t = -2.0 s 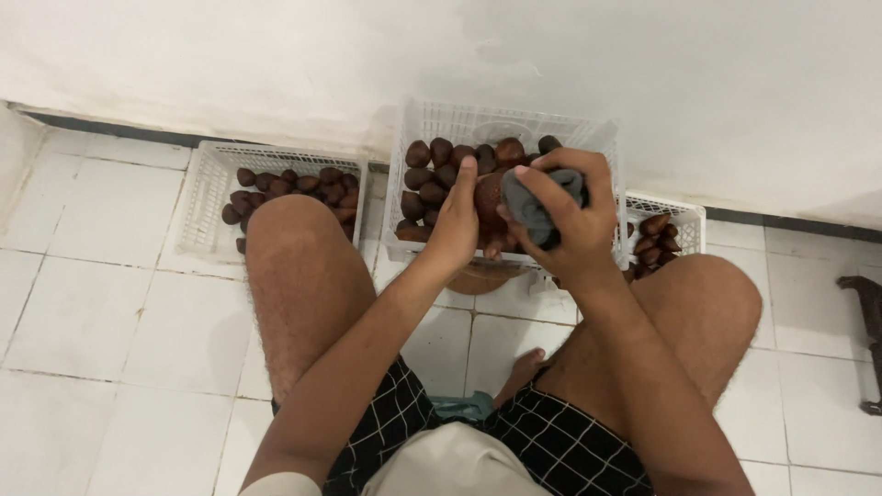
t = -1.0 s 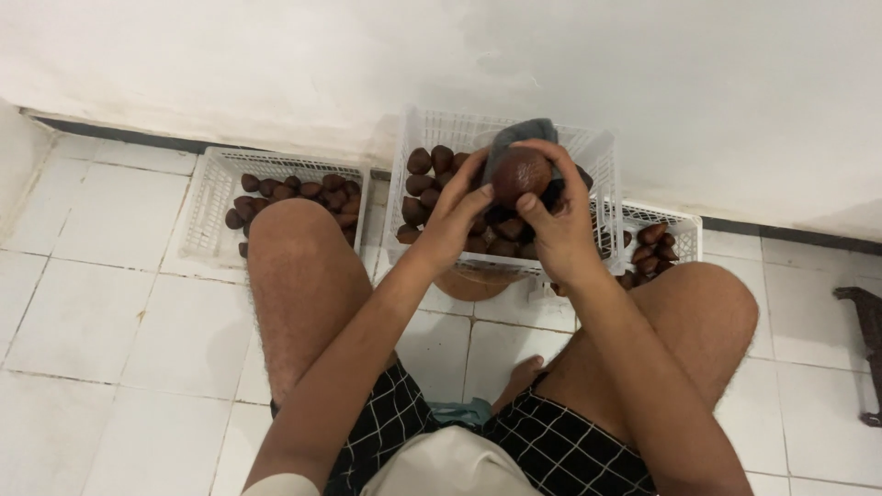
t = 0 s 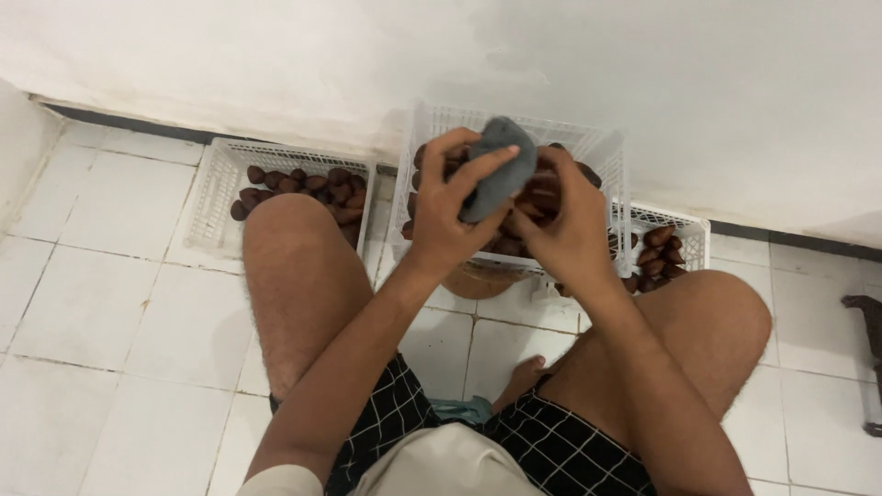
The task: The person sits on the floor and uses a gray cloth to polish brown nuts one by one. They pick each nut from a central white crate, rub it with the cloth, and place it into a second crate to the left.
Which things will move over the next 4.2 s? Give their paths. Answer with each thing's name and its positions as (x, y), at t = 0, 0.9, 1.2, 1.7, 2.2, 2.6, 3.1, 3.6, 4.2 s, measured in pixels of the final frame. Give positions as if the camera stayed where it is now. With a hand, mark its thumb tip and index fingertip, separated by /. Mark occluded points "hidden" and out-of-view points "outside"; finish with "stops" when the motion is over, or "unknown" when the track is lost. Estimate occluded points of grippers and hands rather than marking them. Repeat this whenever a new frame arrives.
gray cloth: (499, 165) (312, 166) (265, 206) (91, 212) (175, 164) (352, 144) (468, 175) (525, 185) (543, 199)
round brown nut: (540, 190) (388, 187) (275, 177) (339, 238) hidden hidden hidden hidden hidden
left hand: (517, 188)/(514, 147) (265, 143)/(285, 123) (244, 182)/(259, 164) (31, 213)/(76, 199) (143, 151)/(161, 142) (345, 154)/(339, 118) (456, 187)/(453, 152) (504, 205)/(496, 175) (521, 221)/(540, 186)
right hand: (509, 208)/(522, 157) (382, 207)/(392, 150) (281, 197)/(291, 136) (338, 240)/(340, 238) (321, 201)/(307, 201) (384, 183)/(391, 157) (498, 185)/(522, 121) (535, 186)/(610, 155) (515, 219)/(545, 162)

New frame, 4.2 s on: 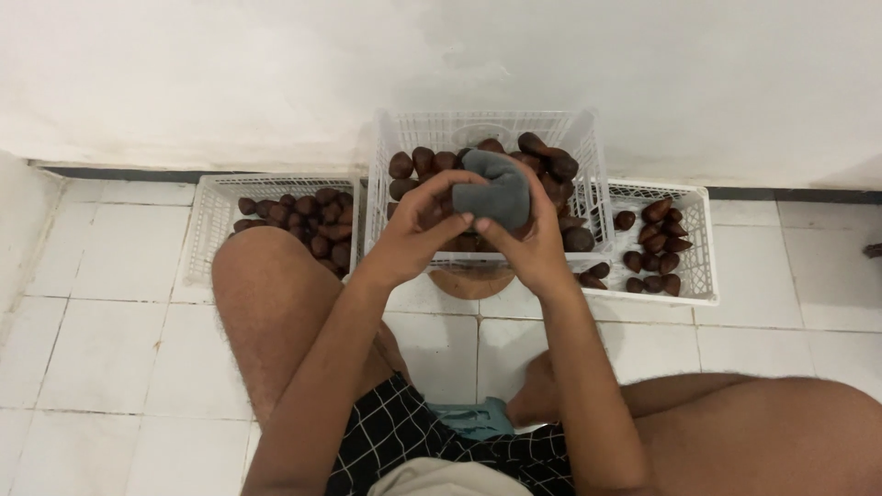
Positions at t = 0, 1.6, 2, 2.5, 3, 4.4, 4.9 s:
gray cloth: (493, 192) hidden (636, 110) (576, 77) (568, 80) (516, 101) (513, 100)
pointed brown nut: (550, 208) (550, 208) (547, 208) (516, 129) (489, 103) (479, 111) (480, 114)
left hand: (473, 216)/(487, 179) (526, 233)/(539, 213) (526, 211)/(565, 194) (523, 129)/(522, 139) (475, 88)/(505, 105) (490, 123)/(501, 83) (500, 131)/(505, 84)

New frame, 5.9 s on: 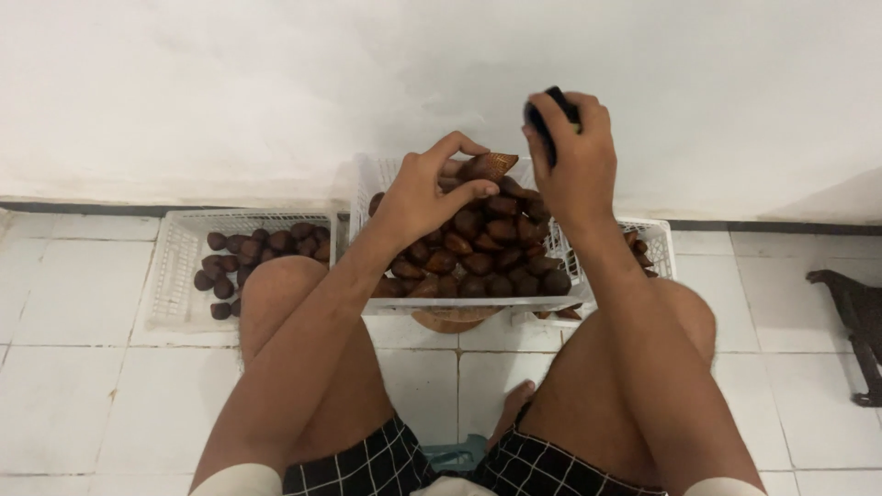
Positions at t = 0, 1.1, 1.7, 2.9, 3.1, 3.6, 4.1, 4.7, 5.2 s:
gray cloth: (549, 121) (519, 151) (525, 154) (517, 153) (509, 164) (538, 154) (530, 166) (537, 155) (507, 177)
pointed brown nut: (487, 168) (478, 172) (480, 171) (473, 172) (471, 169) (478, 154) (496, 179) (493, 185) (463, 161)
left hand: (498, 183)/(488, 158) (473, 147)/(480, 171) (488, 188)/(486, 153) (481, 178)/(485, 189) (479, 164)/(482, 175) (475, 175)/(478, 134) (489, 196)/(501, 157) (481, 198)/(495, 162) (476, 182)/(471, 136)
right hand: (527, 127)/(531, 95) (491, 180)/(487, 142) (502, 179)/(494, 143) (483, 187)/(485, 132) (475, 190)/(475, 138) (509, 160)/(525, 112) (529, 155)/(536, 105) (530, 134)/(535, 101) (480, 180)/(480, 129)

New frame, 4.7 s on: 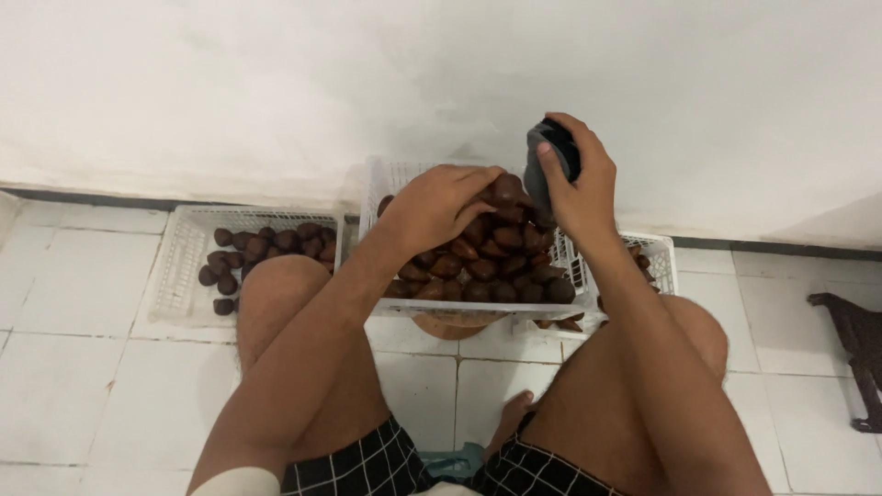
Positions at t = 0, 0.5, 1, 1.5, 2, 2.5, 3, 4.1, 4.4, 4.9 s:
gray cloth: (550, 163) (520, 182) (521, 177) (537, 168) (531, 176) (560, 148) (547, 148) (542, 167) (505, 186) (514, 172)
pointed brown nut: (504, 190) (478, 164) (473, 161) (490, 157) (489, 183) (499, 187) (495, 184) (472, 162) (472, 174) (463, 174)
left hand: (492, 203)/(508, 168) (489, 186)/(487, 141) (489, 169)/(494, 145) (493, 174)/(500, 140) (505, 204)/(506, 164) (493, 205)/(507, 170) (495, 202)/(505, 162) (482, 184)/(484, 138) (482, 199)/(494, 155) (469, 192)/(476, 151)
right hand: (545, 142)/(551, 111) (494, 183)/(497, 134) (499, 178)/(509, 132) (521, 168)/(542, 117) (518, 181)/(542, 124) (548, 142)/(564, 101) (532, 145)/(550, 105) (530, 155)/(526, 122) (491, 190)/(494, 155) (503, 179)/(496, 159)

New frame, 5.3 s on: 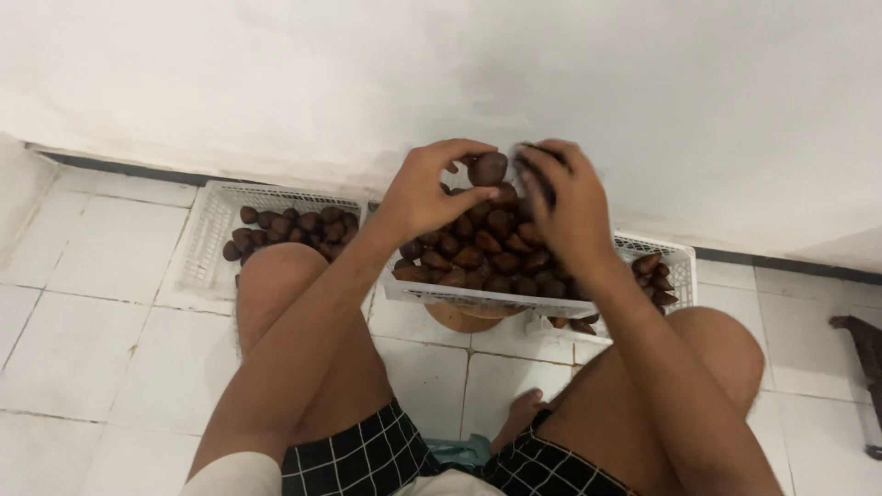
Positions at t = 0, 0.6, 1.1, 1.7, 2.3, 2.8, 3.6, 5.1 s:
gray cloth: (535, 171) (518, 177) (492, 171) (471, 182) (495, 177) (521, 155) (544, 258) (542, 227)
pointed brown nut: (487, 168) (458, 167) (435, 179) (431, 174) (430, 175) (439, 191) (312, 270) (314, 242)
left hand: (495, 188)/(497, 147) (475, 194)/(472, 147) (468, 204)/(454, 174) (451, 193)/(438, 161) (446, 191)/(441, 152) (449, 204)/(451, 173) (319, 286)/(302, 284) (452, 230)/(465, 210)
right hand: (523, 181)/(522, 165) (514, 165)/(507, 145) (484, 172)/(470, 146) (464, 184)/(452, 153) (484, 183)/(476, 161) (511, 181)/(503, 165) (537, 264)/(523, 243) (538, 250)/(530, 209)

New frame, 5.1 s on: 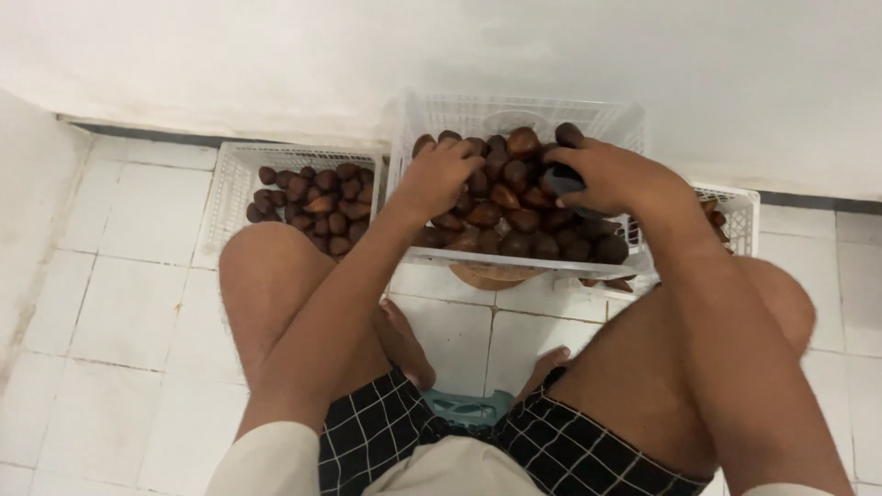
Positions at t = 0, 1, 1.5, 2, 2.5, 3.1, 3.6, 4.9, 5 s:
gray cloth: (562, 179) (600, 185) (614, 185) (618, 109) (578, 134) (588, 102) (585, 100) (543, 118) (516, 90)
round brown nut: hidden hidden hidden (557, 142) (526, 131) (519, 123) (519, 114) (608, 92) (650, 59)
left hand: (464, 185)/(478, 162) (511, 187)/(514, 150) (515, 190)/(515, 154) (565, 170)/(563, 120) (551, 165)/(548, 101) (539, 159)/(531, 103) (540, 151)/(521, 102) (561, 81)/(533, 72) (541, 77)/(514, 48)
right hand: (558, 206)/(550, 158) (594, 205)/(586, 153) (608, 209)/(602, 160) (600, 120)/(602, 74) (569, 143)/(570, 86) (581, 103)/(563, 73) (575, 119)/(558, 87) (564, 122)/(622, 51) (606, 87)/(674, 25)

